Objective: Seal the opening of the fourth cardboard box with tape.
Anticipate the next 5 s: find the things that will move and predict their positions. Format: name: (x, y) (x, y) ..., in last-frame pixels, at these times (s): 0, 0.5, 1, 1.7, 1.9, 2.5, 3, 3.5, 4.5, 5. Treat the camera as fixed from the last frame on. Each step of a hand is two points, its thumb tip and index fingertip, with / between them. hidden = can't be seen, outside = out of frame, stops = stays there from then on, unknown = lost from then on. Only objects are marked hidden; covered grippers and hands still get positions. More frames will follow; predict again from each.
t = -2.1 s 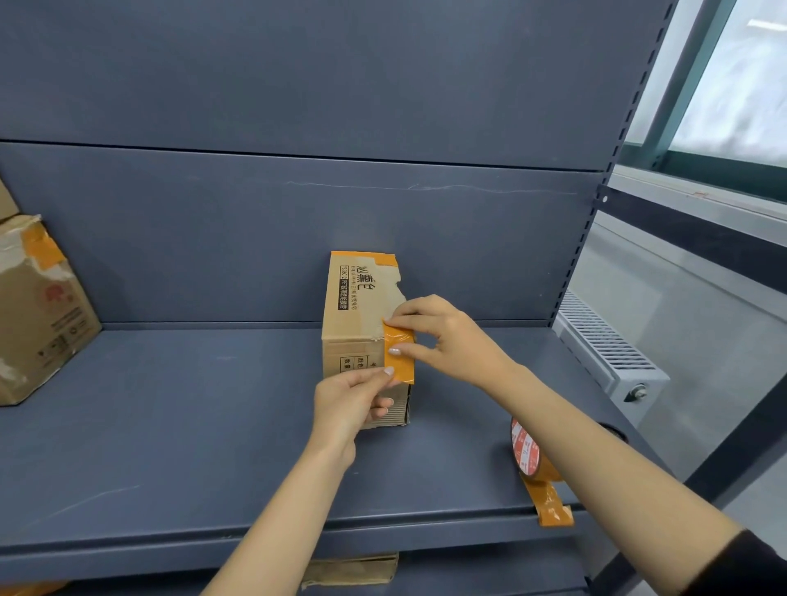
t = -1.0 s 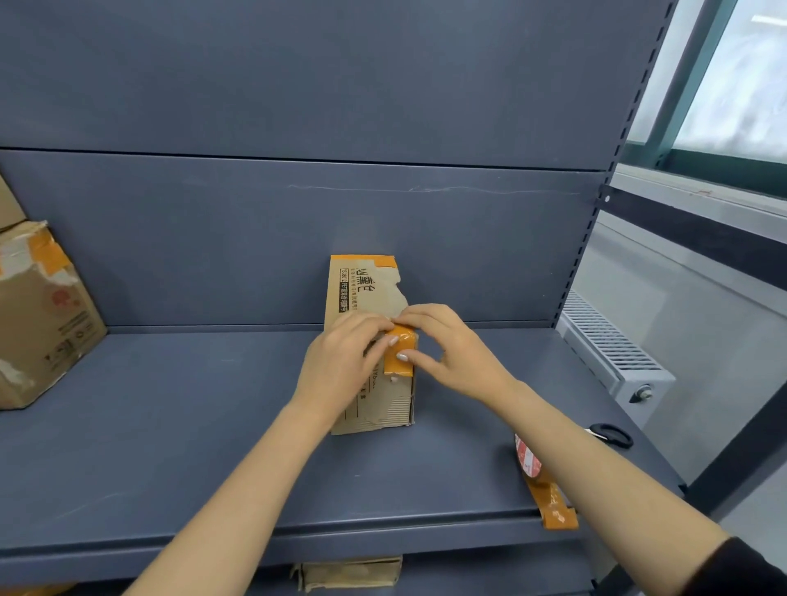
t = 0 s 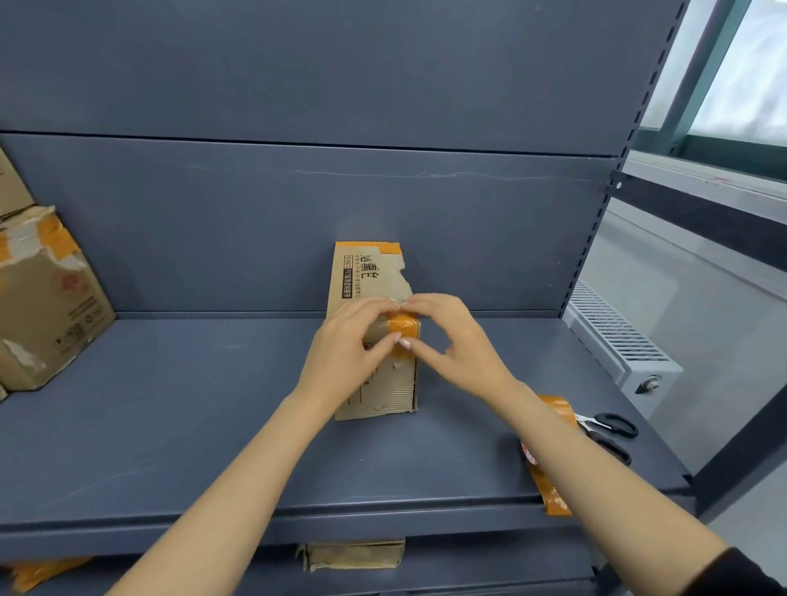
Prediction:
orange tape roll: (548, 428) (548, 428) (548, 428) (548, 428) (595, 457) (582, 444) (564, 431) stops
left hand: (398, 335)/(398, 305) (391, 322)/(392, 325) (392, 323)/(393, 322) (513, 390)/(511, 364) (545, 436)/(536, 413) (569, 451)/(557, 450) (559, 433)/(547, 439) (564, 461)/(562, 452) (569, 493)/(555, 463) outside
right hand: (402, 337)/(402, 302) (403, 322)/(401, 324) (408, 322)/(404, 324) (591, 448)/(585, 433) (601, 487)/(609, 496) (569, 496)/(561, 529) (566, 524)/(560, 527) outside outside outside

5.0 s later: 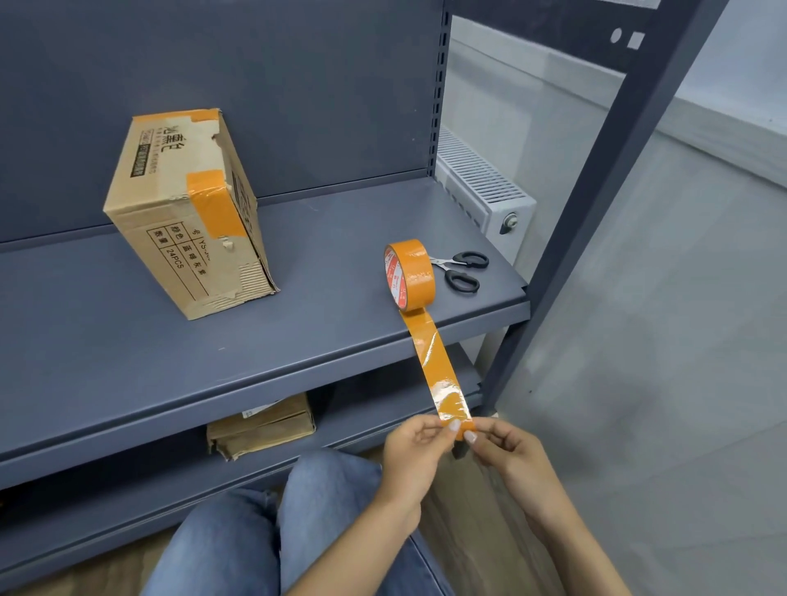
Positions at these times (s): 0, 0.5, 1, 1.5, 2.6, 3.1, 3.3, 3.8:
black-handled scissors: (456, 268) (456, 268) (456, 268) (454, 268) (497, 376) (481, 368) (480, 368) (488, 379)
left hand: (458, 423)/(457, 422) (462, 419)/(461, 422) (454, 421)/(455, 424) (455, 419)/(463, 424) (452, 419)/(456, 425) (449, 421)/(454, 428) (446, 421)/(450, 429) (435, 424)/(436, 430)
right hand: (466, 437)/(453, 427) (481, 422)/(462, 417) (492, 294)/(485, 281) (452, 275)/(468, 253) (491, 390)/(500, 390) (473, 375)/(489, 388) (475, 374)/(490, 388) (478, 390)/(498, 396)

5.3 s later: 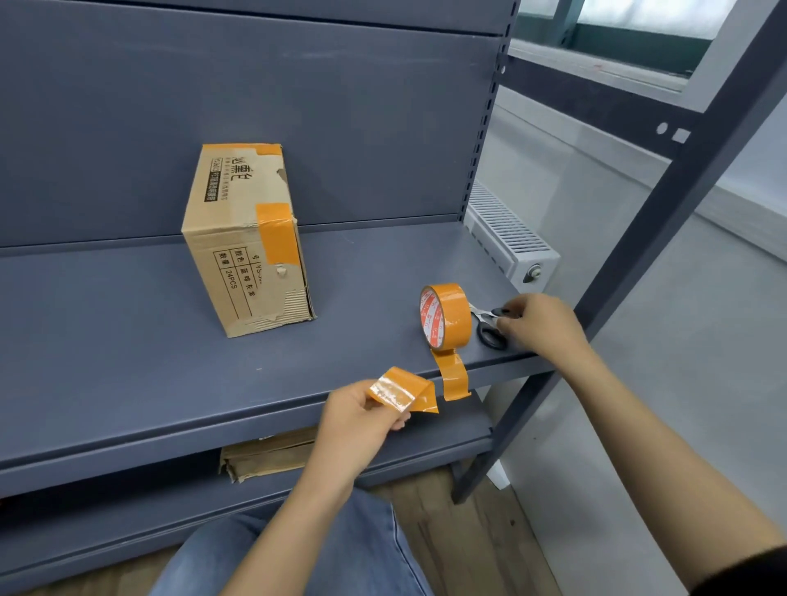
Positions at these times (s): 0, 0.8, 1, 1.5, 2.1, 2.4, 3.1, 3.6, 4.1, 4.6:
black-handled scissors: (489, 323) (471, 305) stops
orange tape strip: (403, 391) (292, 324) (295, 299) (264, 230) (263, 233) (259, 236) (260, 237) (264, 240) (260, 231) (257, 232)
left hand: (405, 393)/(413, 400) (313, 322)/(325, 316) (299, 303)/(302, 300) (256, 243)/(259, 249) (258, 242)/(257, 247) (257, 246)/(255, 250) (261, 246)/(260, 255) (261, 258)/(259, 263) (218, 243)/(222, 251) (252, 237)/(248, 209)
right hand: (498, 318)/(507, 310) (306, 324)/(294, 313) (283, 281)/(272, 274) (253, 184)/(253, 189) (252, 187)/(257, 195) (253, 192)/(255, 195) (241, 207)/(240, 210) (268, 233)/(258, 210) (259, 229)/(253, 206) (259, 236)/(252, 211)

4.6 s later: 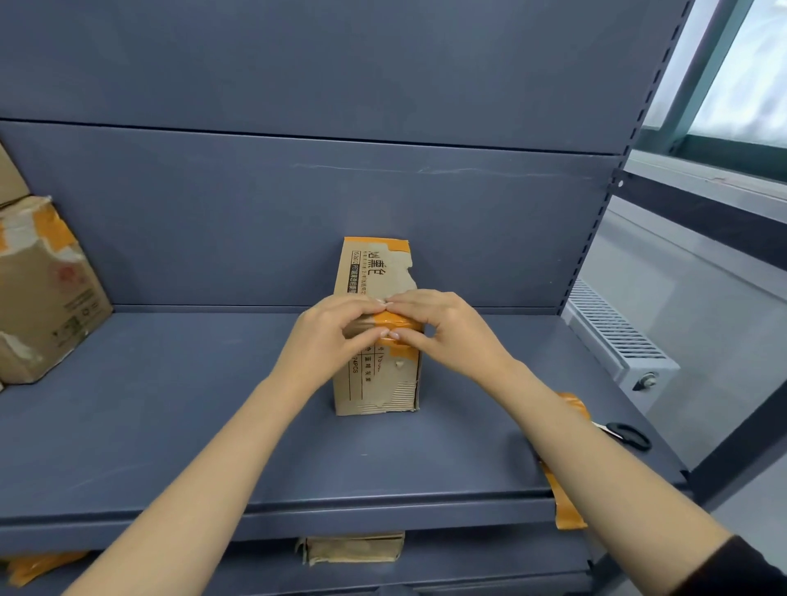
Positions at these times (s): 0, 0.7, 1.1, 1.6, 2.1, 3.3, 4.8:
small printed cardboard box: (376, 324) (376, 324) (375, 323) (377, 323) (376, 324) (379, 298) (365, 281)
orange tape strip: (386, 324) (387, 335) (383, 335) (386, 333) (390, 206) stops
left hand: (383, 329)/(382, 304) (384, 359)/(383, 308) (379, 321)/(381, 310) (382, 322)/(385, 314) (371, 349)/(325, 295) (358, 315)/(332, 273) (391, 346)/(374, 322)
right hand: (389, 329)/(383, 304) (394, 361)/(385, 301) (389, 320)/(385, 310) (398, 323)/(396, 310) (407, 351)/(434, 304) (410, 322)/(432, 273) (469, 381)/(470, 345)

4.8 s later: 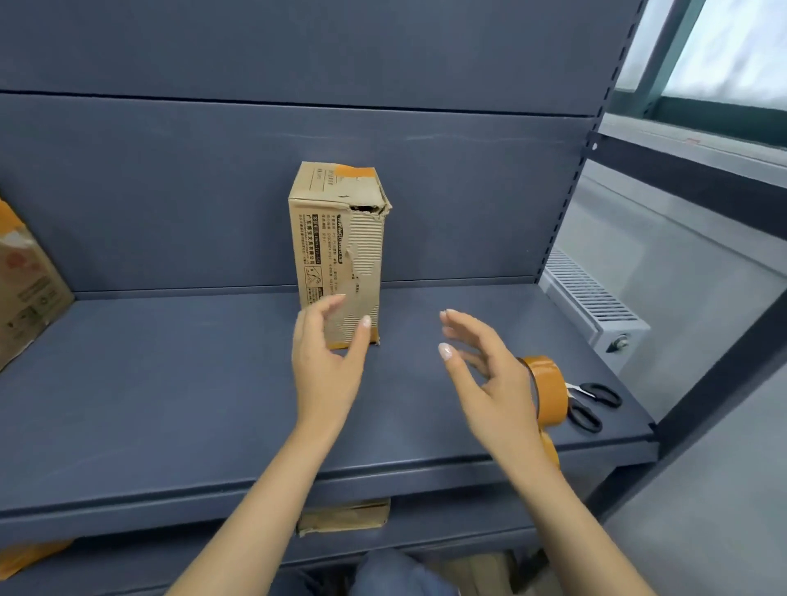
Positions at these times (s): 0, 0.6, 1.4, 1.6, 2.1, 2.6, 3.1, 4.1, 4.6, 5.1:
orange tape roll: (544, 391) (557, 400) (542, 394) (551, 356) (509, 364) (522, 372) (529, 386) stops
left hand: (365, 319)/(346, 295) (577, 408)/(551, 389) (550, 383)/(552, 381) (558, 360)/(552, 360) (522, 359)/(521, 360) (528, 408)/(512, 406) (527, 420)/(522, 390) (591, 569)/(579, 562) (584, 570)/(575, 558) (579, 575)/(565, 557)
right hand: (443, 349)/(444, 314) (558, 460)/(554, 492) (557, 469)/(547, 484) (578, 465)/(575, 488) (622, 553)/(615, 578) (620, 567)/outside (606, 575)/outside outside/(587, 582) (624, 470)/(615, 451) (583, 411)/(600, 394)

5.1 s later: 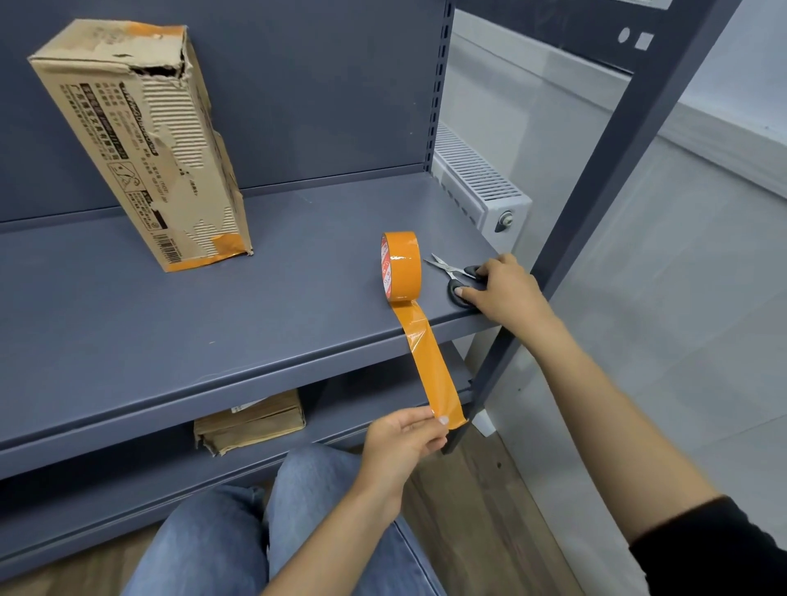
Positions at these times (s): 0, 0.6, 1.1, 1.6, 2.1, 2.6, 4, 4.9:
black-handled scissors: (461, 279) (493, 369) (470, 359) (475, 368) (496, 333) (454, 272) (316, 216) (316, 216)
orange tape strip: hidden hidden hidden hidden (427, 423) (345, 353) (187, 234) (159, 86)
left hand: (447, 420)/(439, 410) (442, 425)/(438, 416) (441, 424)/(436, 414) (436, 435)/(430, 420) (419, 423)/(420, 431) (334, 352)/(340, 361) (181, 244)/(176, 252) (142, 95)/(148, 101)
right hand: (457, 284)/(476, 267) (499, 382)/(497, 380) (473, 365)/(480, 375) (480, 377)/(487, 384) (496, 339)/(494, 343) (455, 281)/(472, 272) (176, 177)/(167, 193) (137, 23)/(122, 16)

